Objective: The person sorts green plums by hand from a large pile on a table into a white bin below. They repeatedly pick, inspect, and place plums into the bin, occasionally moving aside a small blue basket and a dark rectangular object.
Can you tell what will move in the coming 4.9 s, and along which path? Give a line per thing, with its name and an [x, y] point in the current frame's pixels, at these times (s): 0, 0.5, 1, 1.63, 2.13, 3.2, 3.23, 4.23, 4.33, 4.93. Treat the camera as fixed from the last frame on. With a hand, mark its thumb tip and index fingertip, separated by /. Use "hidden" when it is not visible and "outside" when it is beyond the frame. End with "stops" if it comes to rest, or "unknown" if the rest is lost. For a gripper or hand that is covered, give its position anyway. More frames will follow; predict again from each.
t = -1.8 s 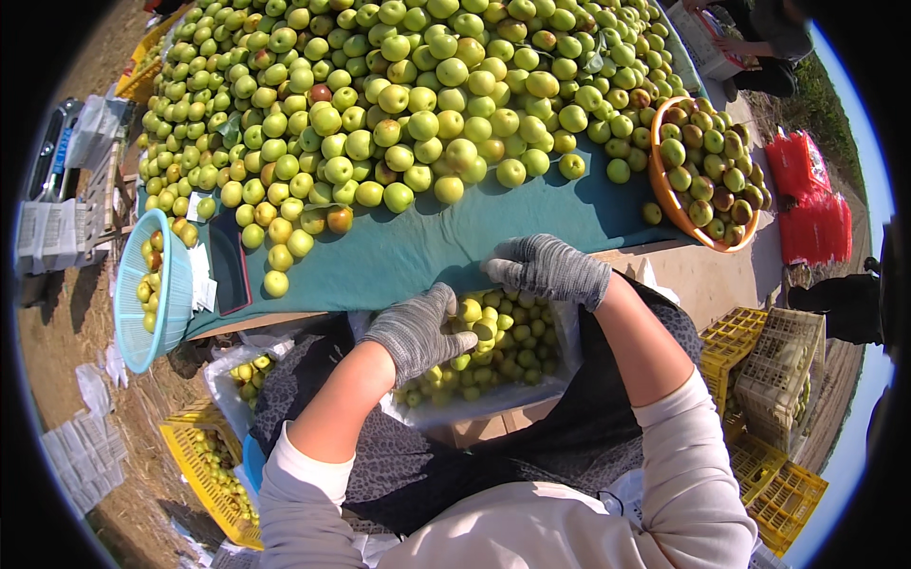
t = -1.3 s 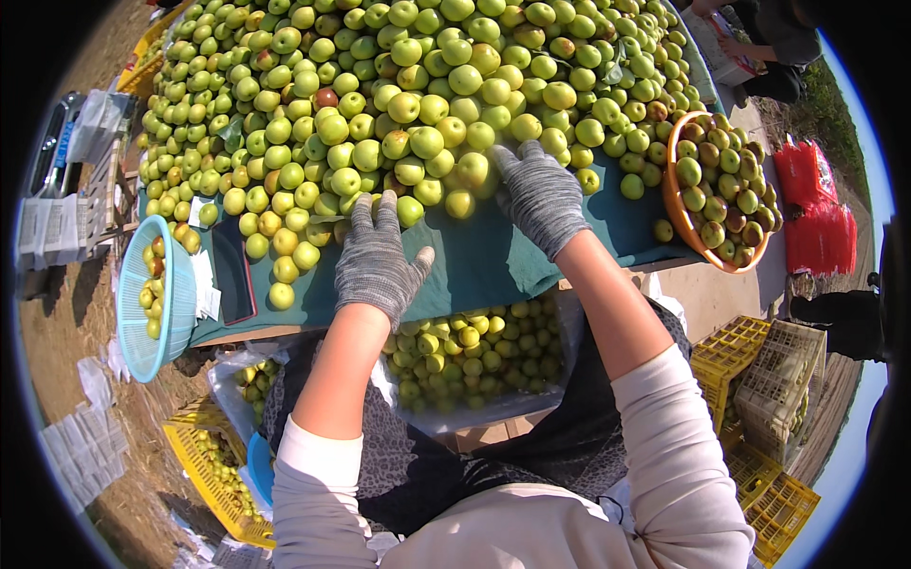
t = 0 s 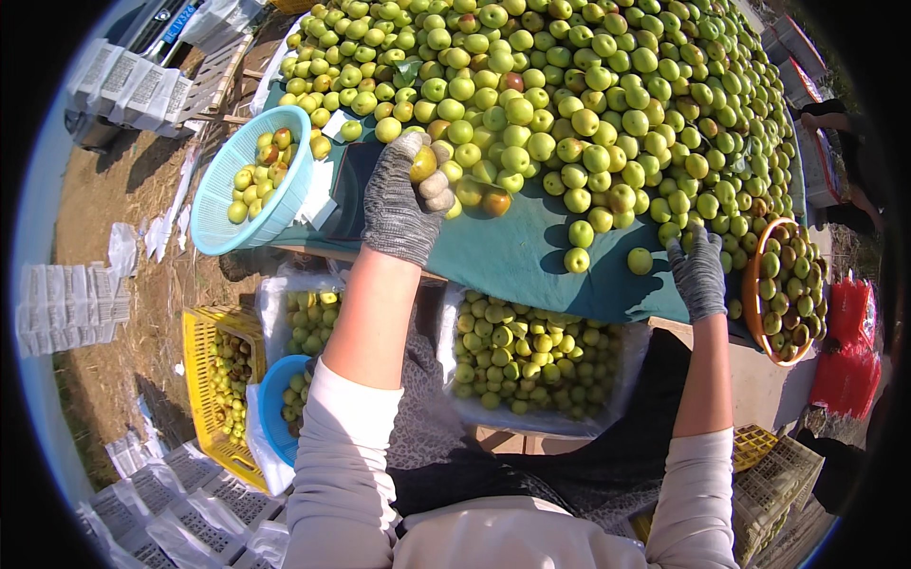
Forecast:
yellow-brown plum: [423, 162] [453, 158] hidden hidden hidden hidden hidden hidden hidden hidden
green leaf: hidden hidden hidden hidden hidden [740, 406] [727, 419] hidden hidden hidden
left hand: [417, 136]/[426, 143] [465, 146]/[469, 142] [182, 370]/[193, 359] [546, 275]/[535, 228] [494, 203]/[478, 177] [476, 215]/[464, 176] [466, 218]/[452, 174] [453, 244]/[420, 170] [450, 244]/[425, 168] [515, 270]/[524, 184]
right hand: [671, 242]/[692, 221] [646, 237]/[672, 202] [639, 240]/[665, 206] [667, 239]/[650, 240] [645, 215]/[635, 213] [736, 406]/[733, 405] [725, 420]/[721, 422] [671, 236]/[655, 239] [662, 227]/[642, 227] [631, 211]/[589, 207]

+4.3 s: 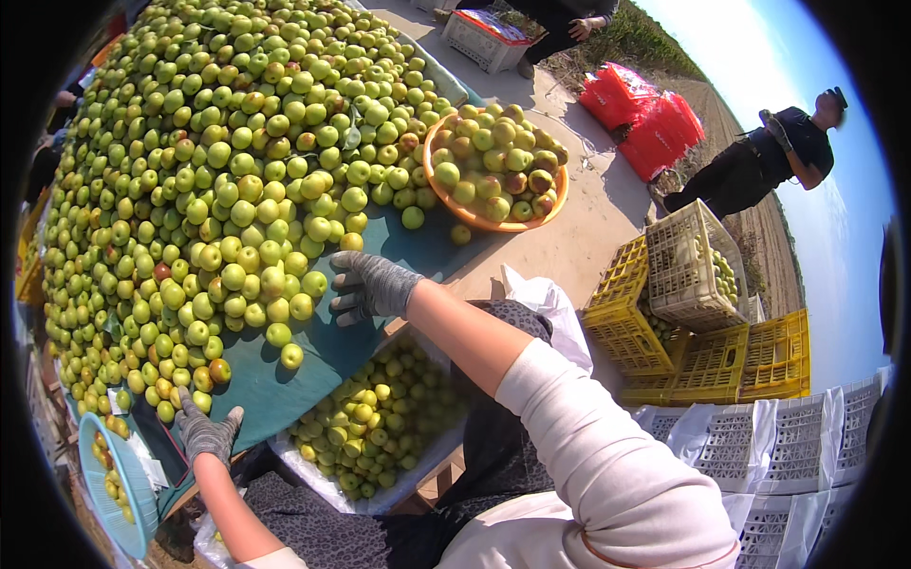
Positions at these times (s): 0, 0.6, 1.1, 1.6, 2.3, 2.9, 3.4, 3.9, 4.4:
handful of green plums: hidden [282, 348] [298, 337] [326, 368] [375, 384] hidden hidden hidden hidden
red-blushed yellow plum: hidden hidden hidden hidden [177, 393] [177, 393] [177, 393] [177, 393] [198, 368]
left hand: [236, 418]/[177, 384] [283, 393]/[229, 334] [326, 377]/[256, 322] [356, 396]/[296, 342] [370, 413]/[352, 379] [317, 402]/[304, 375] [325, 411]/[308, 384] [325, 414]/[307, 383] [209, 395]/[182, 375]
right hand: [337, 254]/[335, 264] [292, 281]/[280, 300] [294, 280]/[279, 309] [301, 328]/[298, 350] [399, 367]/[397, 346] [361, 443]/[346, 416] [373, 491]/[353, 484] [388, 388]/[387, 374] [331, 363]/[319, 373]

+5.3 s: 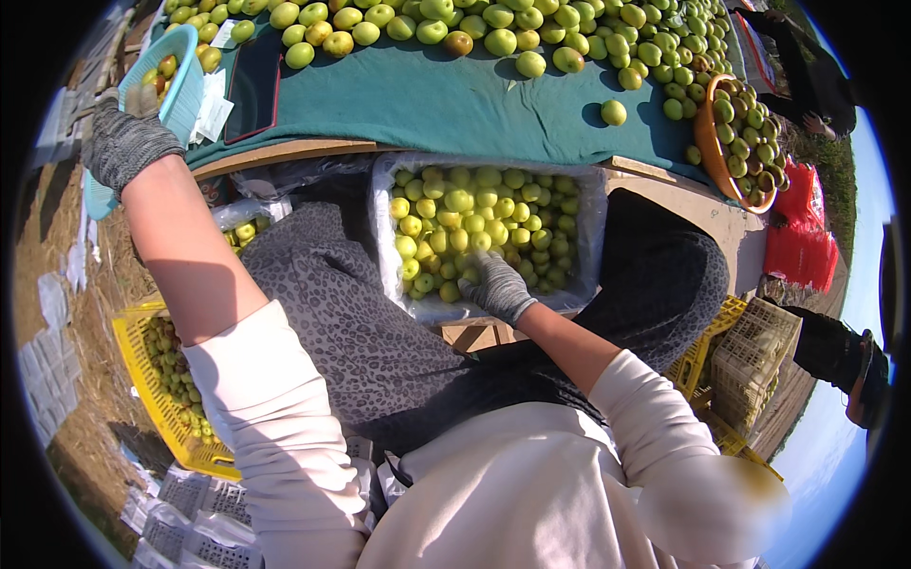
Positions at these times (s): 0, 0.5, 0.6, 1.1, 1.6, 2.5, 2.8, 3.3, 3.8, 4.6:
left hand: [111, 98]/[109, 101] [193, 21]/[195, 11] [203, 18]/[202, 9] [264, 1]/outside outside [419, 56]/[405, 24] [437, 64]/[386, 27] [454, 69]/outside [457, 74]/[415, 8] [469, 105]/[458, 30]
right hand: [466, 286]/[470, 265] [448, 277]/[447, 271] [439, 277]/[439, 270] [439, 276]/[444, 278] [523, 200]/[522, 199] [580, 141]/[600, 109] [609, 75]/[628, 66] [572, 42]/[586, 22] [486, 49]/[488, 31] [612, 51]/[599, 44]

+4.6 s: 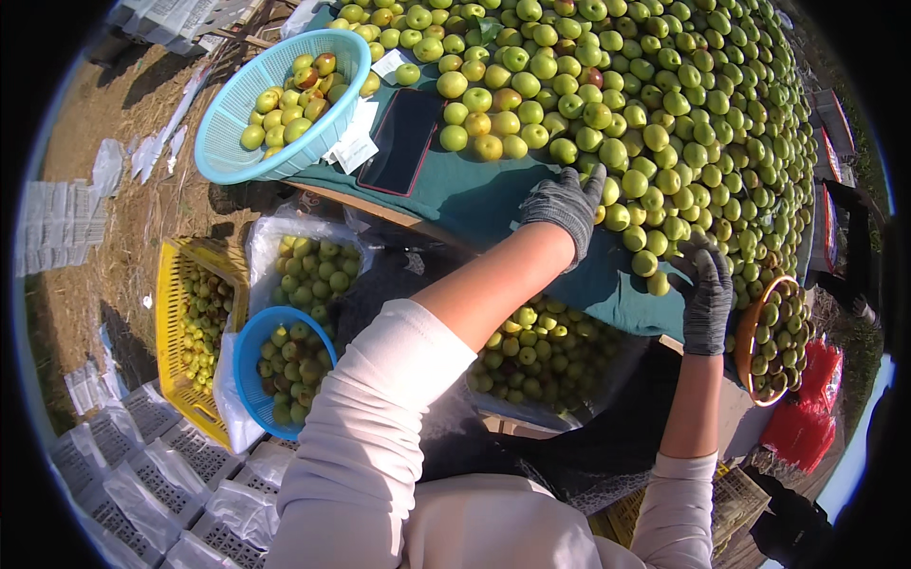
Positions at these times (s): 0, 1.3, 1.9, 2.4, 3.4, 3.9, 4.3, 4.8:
handful of green plums: hidden [636, 280] [590, 375] hidden hidden hidden hidden hidden
left hand: [572, 247]/[591, 173] [617, 322]/[642, 241] [572, 394]/[597, 352] [529, 371]/[539, 359] [529, 405]/[534, 400] [529, 390]/[531, 385] [540, 354]/[548, 337] [586, 371]/[600, 348]
right hand: [702, 250]/[695, 234] [666, 262]/[628, 254] [607, 362]/[589, 360] [537, 394]/[555, 382] [579, 377]/[591, 369] [575, 350]/[590, 334] [567, 339]/[583, 327] [590, 374]/[590, 347]

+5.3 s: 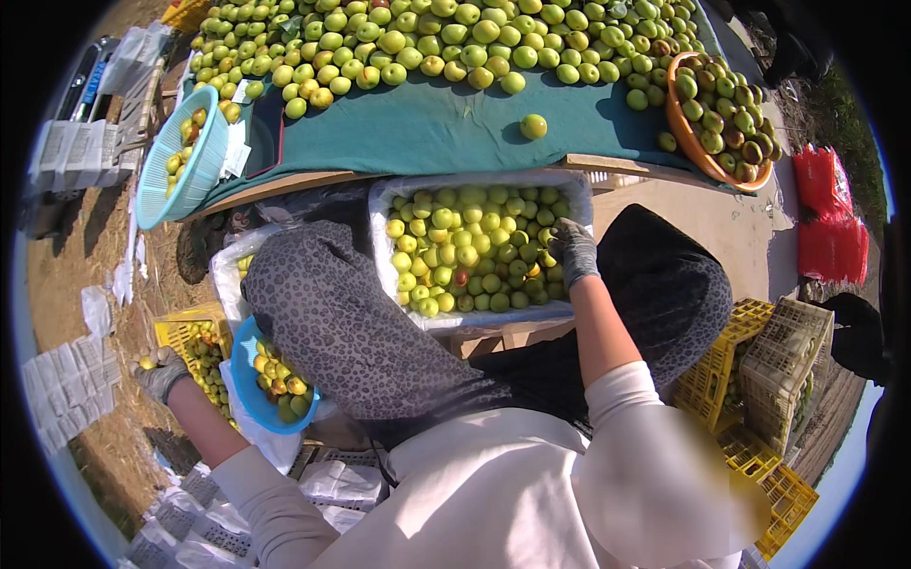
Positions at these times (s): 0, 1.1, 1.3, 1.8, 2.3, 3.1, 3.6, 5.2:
left hand: [131, 359]/[134, 352] [379, 103]/[384, 81] [385, 111]/[387, 87] [395, 103]/[397, 79] [405, 101]/[406, 78] [406, 105]/[408, 82] [408, 105]/[408, 82] [418, 118]/[404, 87]
right hand: [560, 220]/[557, 218] [532, 234]/[540, 212] [525, 231]/[534, 210] [510, 251]/[500, 233] [470, 272]/[471, 252] [444, 304]/[443, 291] [434, 313]/[437, 297] [552, 81]/[555, 70]

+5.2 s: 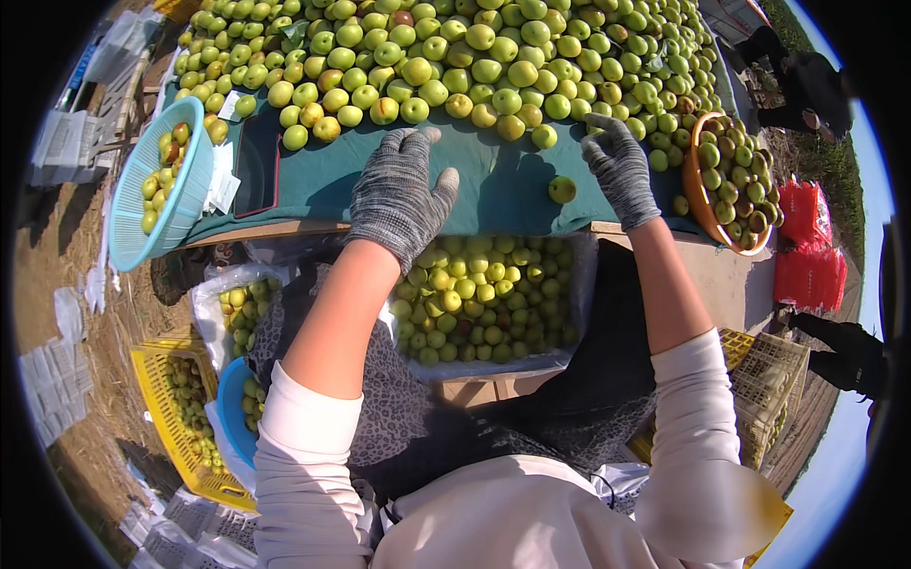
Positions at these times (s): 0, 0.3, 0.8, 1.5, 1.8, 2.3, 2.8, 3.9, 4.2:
light blue plastic basket: [159, 184] [159, 184] [159, 184] [159, 184] [159, 184] [159, 184] [159, 184] [169, 179] [165, 163]
yellow-green plum: hidden hidden hidden [538, 50] [533, 57] [504, 70] [215, 94] hidden hidden
left hand: [443, 171]/[430, 131] [426, 139]/[389, 94] [472, 146]/[456, 120] [474, 131]/[451, 97] [479, 111]/[464, 68] [472, 75]/[487, 90] [192, 93]/[208, 70] [204, 150]/[216, 121] [196, 141]/[217, 103]
right hand: [583, 138]/[585, 124] [520, 100]/[523, 69] [535, 88]/[538, 77] [542, 69]/[535, 31] [529, 68]/[533, 46] [514, 63]/[507, 57] [540, 87]/[536, 69] [563, 92]/[566, 66] [564, 91]/[564, 70]

